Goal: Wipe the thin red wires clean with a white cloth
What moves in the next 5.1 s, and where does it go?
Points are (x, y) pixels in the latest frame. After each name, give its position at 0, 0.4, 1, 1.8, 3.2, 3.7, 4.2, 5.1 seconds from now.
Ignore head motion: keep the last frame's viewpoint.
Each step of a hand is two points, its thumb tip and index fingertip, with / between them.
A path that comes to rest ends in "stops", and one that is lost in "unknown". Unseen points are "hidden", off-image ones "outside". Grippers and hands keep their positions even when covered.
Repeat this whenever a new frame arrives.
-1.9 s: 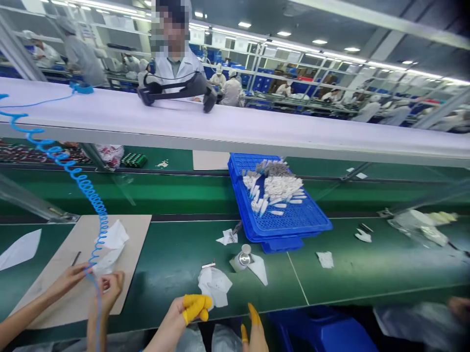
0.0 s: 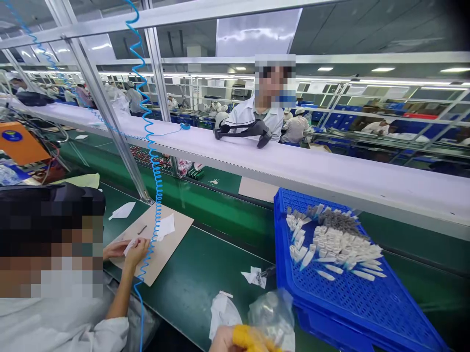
clear plastic bag: hidden (245, 312) (218, 288) (203, 280) (210, 247) (214, 274) (216, 287) (208, 286)
left hand: (245, 321)/(252, 319) (226, 308)/(230, 314) (215, 288)/(215, 285) (200, 261)/(199, 254) (151, 231)/(158, 228) (198, 220)/(198, 218) (206, 282)/(199, 268) (197, 277)/(197, 265)

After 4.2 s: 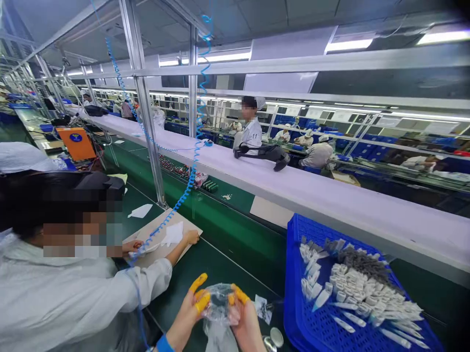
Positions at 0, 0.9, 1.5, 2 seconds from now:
clear plastic bag: (219, 304) (211, 300) (209, 294) (205, 293)
left hand: (209, 295)/(204, 280) (202, 287)/(202, 277) (202, 290)/(201, 282) (192, 298)/(204, 286)
right hand: (234, 282)/(235, 303) (221, 288)/(224, 284) (222, 291)/(217, 287) (218, 303)/(211, 284)

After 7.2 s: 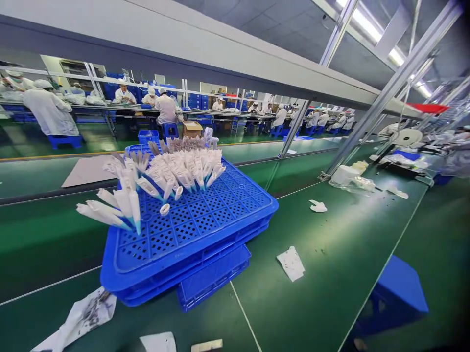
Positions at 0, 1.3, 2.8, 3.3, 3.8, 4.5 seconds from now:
small flat metal bar: (207, 345) (207, 345) (207, 345) (207, 345) (207, 345) outside

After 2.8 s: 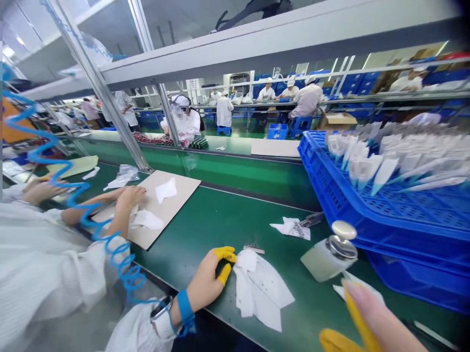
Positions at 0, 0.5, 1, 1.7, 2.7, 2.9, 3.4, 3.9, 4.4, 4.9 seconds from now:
large stained white cloth: (261, 288) (261, 288) (261, 288) (261, 288) (261, 288) (271, 294) (268, 293) (299, 327) (283, 322) (287, 316)
small flat metal bar: (254, 249) (254, 249) (254, 249) (252, 249) (244, 242) (243, 240) (236, 236) stops
left hand: (227, 264)/(234, 261) (224, 267)/(233, 268) (244, 259)/(243, 236) (252, 251)/(257, 246) (249, 246)/(250, 238) (244, 243)/(246, 236) (224, 253)/(217, 245) (271, 281)/(273, 279) (246, 280)/(249, 284) (265, 299)/(271, 281)

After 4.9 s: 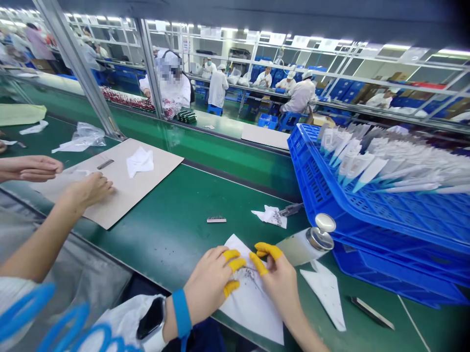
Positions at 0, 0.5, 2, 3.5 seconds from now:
large stained white cloth: (252, 291) (249, 283) stops
left hand: (238, 282)/(246, 266) (244, 300)/(239, 244) (225, 219)/(222, 215) (227, 222)/(227, 216)
right hand: (255, 254)/(256, 249) (253, 289)/(256, 256) (229, 211)/(221, 211) (233, 209)/(224, 208)

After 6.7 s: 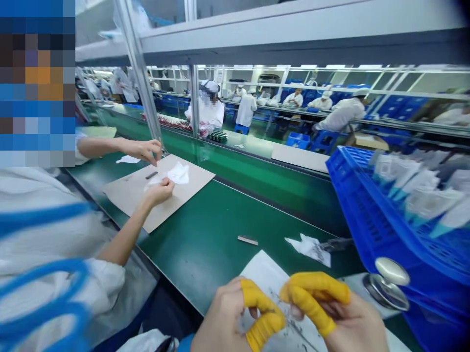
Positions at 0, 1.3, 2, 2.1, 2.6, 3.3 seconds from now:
left hand: (295, 327)/(282, 330) (256, 278)/(260, 279) (244, 288)/(251, 281) (243, 292)/(250, 285) (230, 252)/(234, 245) (240, 241)/(245, 229)

